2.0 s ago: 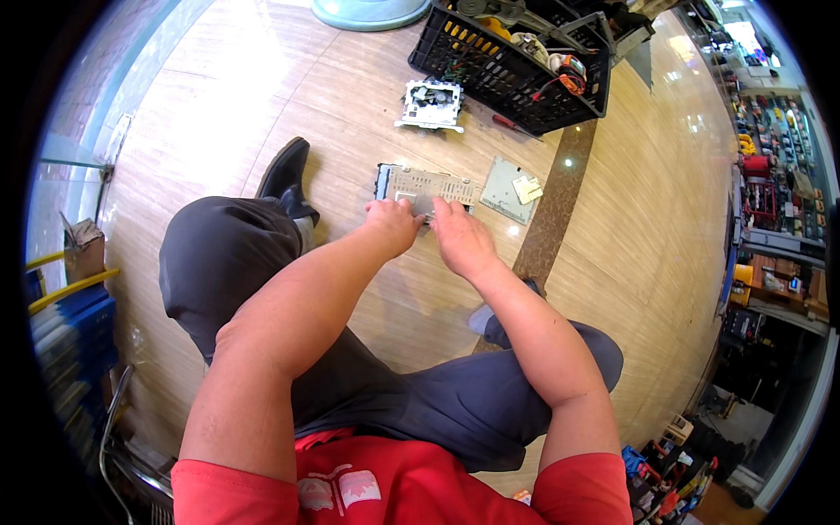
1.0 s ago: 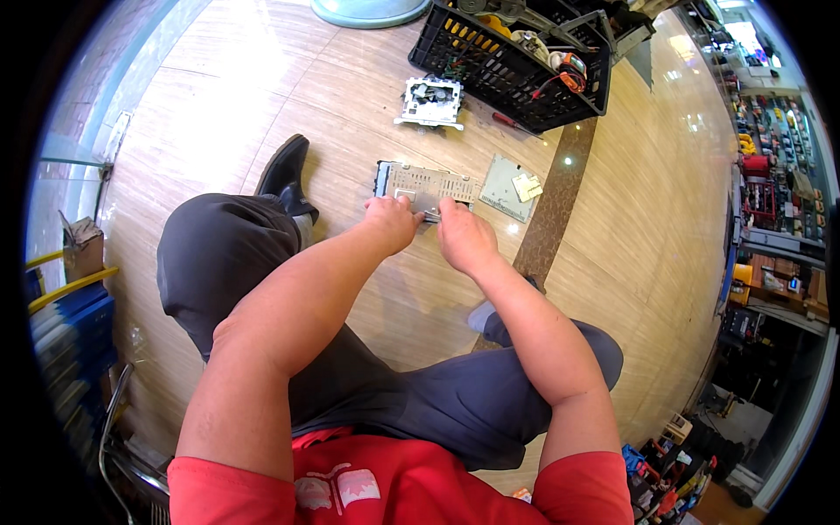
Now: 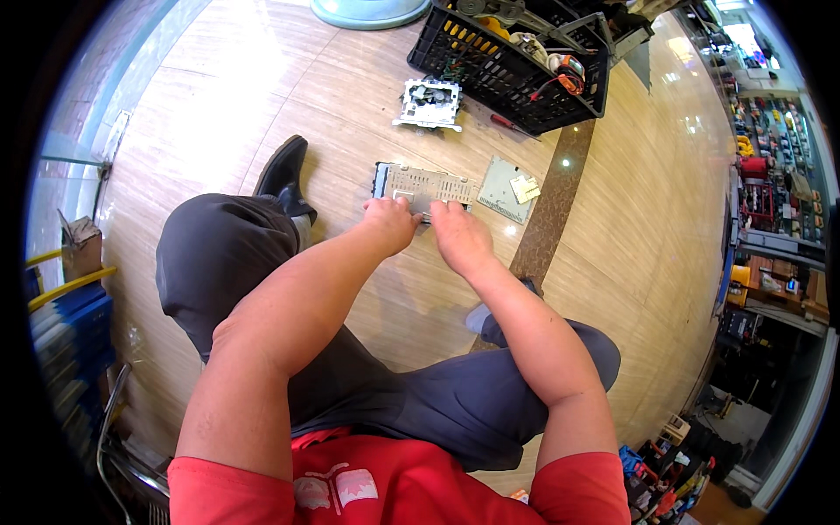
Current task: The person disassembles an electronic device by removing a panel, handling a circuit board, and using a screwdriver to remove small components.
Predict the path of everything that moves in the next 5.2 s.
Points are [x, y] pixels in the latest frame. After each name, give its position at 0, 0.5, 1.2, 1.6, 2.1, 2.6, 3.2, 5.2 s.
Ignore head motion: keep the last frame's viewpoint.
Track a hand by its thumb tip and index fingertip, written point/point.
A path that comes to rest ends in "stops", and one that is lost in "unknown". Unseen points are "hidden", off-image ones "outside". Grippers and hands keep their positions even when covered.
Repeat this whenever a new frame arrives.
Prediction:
small thin screwdriver: [428, 217] [427, 217] hidden hidden hidden [500, 198] [515, 210] [531, 144]
left hand: [411, 227]/[415, 218] [400, 229]/[418, 215] [391, 232]/[416, 213] [399, 232]/[420, 215] [398, 240]/[417, 221] [397, 241]/[418, 222] [396, 240]/[417, 220] [452, 165]/[451, 147]
right hand: [440, 224]/[440, 219] [439, 224]/[439, 222] [502, 250]/[500, 250] [522, 231]/[524, 235] [512, 200]/[513, 200] [513, 192]/[514, 193] [525, 206]/[526, 206] [507, 146]/[504, 140]

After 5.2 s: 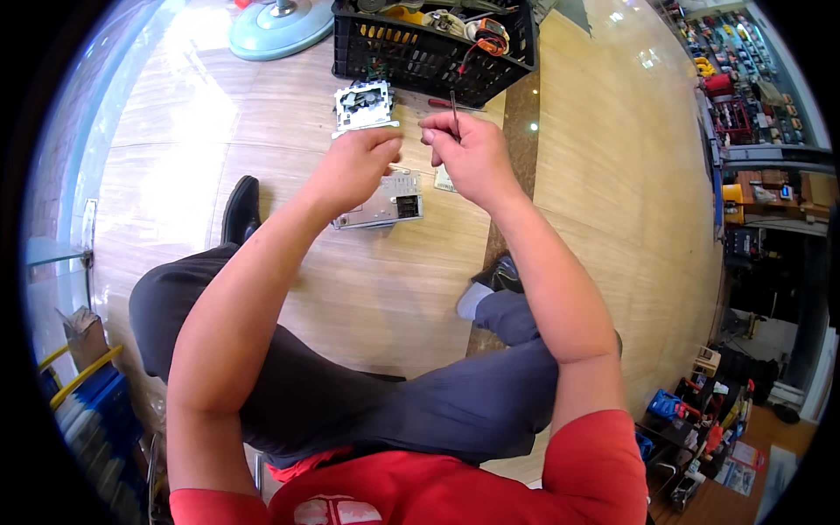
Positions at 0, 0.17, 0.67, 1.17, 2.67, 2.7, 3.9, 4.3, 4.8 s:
small thin screwdriver: [455, 118] [462, 134] [468, 132] [457, 144] hidden hidden [413, 213] [407, 217] [406, 217]
left hand: [381, 164]/[379, 146] [419, 142]/[428, 147] [445, 121]/[437, 143] [435, 129]/[444, 149] [369, 239]/[386, 213] stops
right hand: [431, 128]/[427, 123] [437, 148]/[434, 141] [447, 138]/[450, 129] [447, 147]/[448, 140] [400, 212]/[404, 211] [400, 212]/[404, 211] [429, 221]/[428, 222] [424, 225]/[421, 226] [422, 224]/[419, 225]

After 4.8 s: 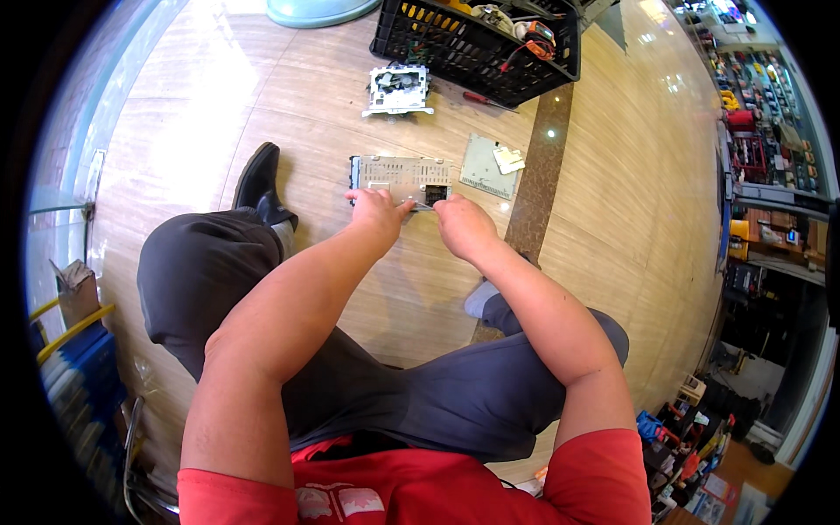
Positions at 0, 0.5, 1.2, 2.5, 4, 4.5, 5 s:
right hand: [445, 217]/[442, 217] [441, 213]/[443, 217] [438, 210]/[434, 209] [431, 207]/[429, 193] [430, 209]/[428, 195] [435, 208]/[430, 194] [432, 206]/[423, 189]

